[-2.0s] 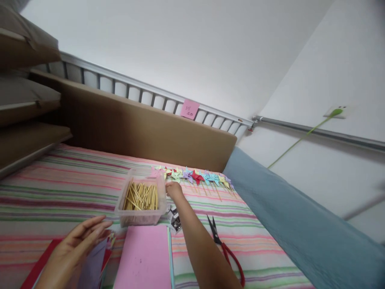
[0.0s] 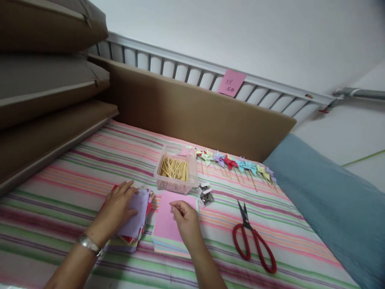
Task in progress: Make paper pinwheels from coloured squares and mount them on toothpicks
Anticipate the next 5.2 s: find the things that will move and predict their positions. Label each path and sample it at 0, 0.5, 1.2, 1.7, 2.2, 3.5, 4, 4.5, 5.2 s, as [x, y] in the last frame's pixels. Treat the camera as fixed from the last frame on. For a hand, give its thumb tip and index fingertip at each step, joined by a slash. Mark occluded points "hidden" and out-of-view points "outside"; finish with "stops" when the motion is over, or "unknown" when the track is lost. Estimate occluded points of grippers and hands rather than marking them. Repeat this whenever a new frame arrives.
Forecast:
lavender paper square: [134, 213] [134, 213] [132, 213] [141, 216] [153, 221] [141, 187] [136, 182] [131, 180] [129, 181]
red-handled scissors: [248, 230] [248, 230] [248, 230] [248, 230] [248, 230] [246, 228] [218, 227] [177, 225] hidden
left hand: [131, 206]/[138, 193] [130, 210]/[137, 196] [131, 207]/[133, 205] [139, 208]/[142, 210] [159, 204]/[157, 193] [145, 193]/[144, 189] [126, 183]/[133, 180] [121, 179]/[127, 178] [128, 180]/[130, 179]
right hand: [173, 207]/[170, 205] [173, 207]/[169, 205] [173, 208]/[169, 205] [170, 208]/[166, 207] [164, 212]/[164, 214] [246, 239]/[247, 231] unknown

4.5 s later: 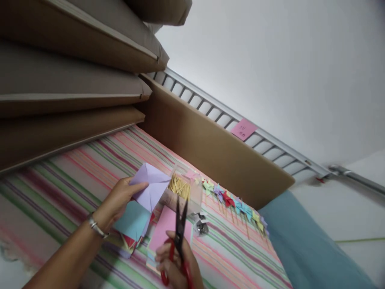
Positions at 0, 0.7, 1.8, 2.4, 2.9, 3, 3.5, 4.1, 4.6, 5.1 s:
lavender paper square: [150, 185] [149, 186] [153, 189] [151, 187] [156, 202] [165, 224] [177, 221] [152, 196] [148, 192] [149, 192]
red-handled scissors: [178, 243] hidden [164, 239] [162, 240] [191, 231] [198, 232] [204, 233] [179, 236] [163, 244] [163, 245]
left hand: [150, 183]/[150, 183] [151, 185]/[150, 184] [155, 189]/[153, 191] [153, 187]/[151, 187] [157, 200]/[157, 201] [166, 218]/[166, 220] [175, 216]/[178, 210] [157, 198]/[155, 198] [151, 194]/[152, 194] [152, 194]/[152, 194]

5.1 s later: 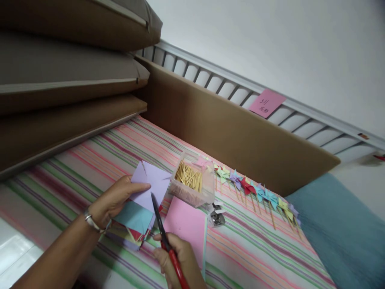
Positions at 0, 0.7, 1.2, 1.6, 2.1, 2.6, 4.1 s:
lavender paper square: [149, 185] [150, 186] [147, 182] [156, 198] [177, 224] [179, 208] [150, 188]
red-handled scissors: [167, 243] [167, 243] [166, 240] [199, 234] [209, 232] [209, 233] [168, 245]
left hand: [152, 186]/[153, 187] [153, 187]/[154, 187] [150, 184]/[153, 184] [159, 199]/[163, 199] [179, 222]/[182, 221] [185, 211]/[187, 208] [152, 192]/[156, 190]
right hand: [154, 248]/[154, 240] [152, 249]/[154, 241] [153, 253]/[155, 245] [186, 233]/[188, 214] [196, 229]/[198, 213] [195, 224]/[200, 215] [156, 255]/[155, 246]

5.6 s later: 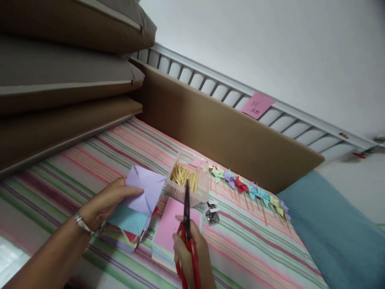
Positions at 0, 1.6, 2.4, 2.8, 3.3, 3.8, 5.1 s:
lavender paper square: [145, 189] hidden [144, 190] [144, 191] [144, 192] [144, 192] [176, 226]
red-handled scissors: [186, 229] [188, 231] [168, 244] [166, 245] [166, 245] [165, 245] [206, 227]
right hand: [173, 232]/[175, 220] [175, 227]/[179, 210] [156, 255]/[154, 244] [154, 255]/[155, 256] [153, 255]/[152, 245] [152, 256]/[151, 245] [192, 228]/[194, 212]

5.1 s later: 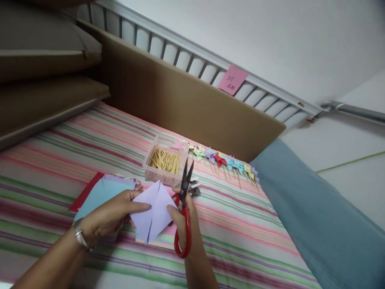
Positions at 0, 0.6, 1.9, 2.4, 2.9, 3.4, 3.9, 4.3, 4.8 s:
lavender paper square: [153, 209] [148, 192] [116, 180] [117, 180] [117, 180] [117, 179] [112, 179] [120, 180] [128, 174]
red-handled scissors: [183, 203] [177, 204] [144, 226] [144, 226] [143, 226] [145, 226] [207, 229] [224, 225] [229, 225]
left hand: [153, 206]/[157, 208] [150, 191]/[153, 188] [120, 181]/[122, 180] [120, 181]/[122, 180] [119, 181]/[122, 181] [119, 181]/[122, 180] [112, 180]/[120, 176] [118, 180]/[126, 174] [130, 174]/[134, 169]
right hand: [169, 207]/[172, 192] [164, 204]/[168, 192] [132, 238]/[132, 226] [133, 238]/[132, 226] [132, 237]/[131, 226] [139, 239]/[136, 229] [204, 238]/[201, 223] [217, 222]/[218, 216] [166, 181]/[158, 181]

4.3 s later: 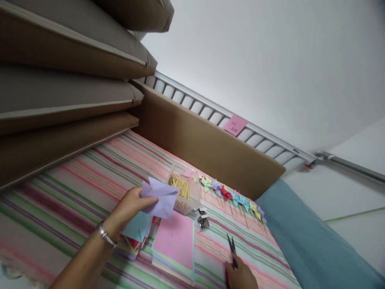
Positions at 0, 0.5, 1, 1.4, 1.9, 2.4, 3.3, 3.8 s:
lavender paper square: [159, 198] [160, 195] [166, 199] [167, 199] [168, 198] [171, 202] [167, 196] [183, 202]
left hand: [159, 198]/[161, 194] [163, 195]/[163, 191] [170, 199]/[168, 194] [172, 199]/[172, 197] [173, 197]/[173, 196] [175, 203]/[173, 200] [169, 199]/[169, 196] [182, 221]/[183, 203]
right hand: [227, 259]/[227, 253] [188, 205]/[179, 205] [182, 211]/[175, 215] [180, 212]/[178, 210] [183, 211]/[180, 208] [195, 210]/[196, 205] [182, 215]/[179, 208] [182, 216]/[184, 201]

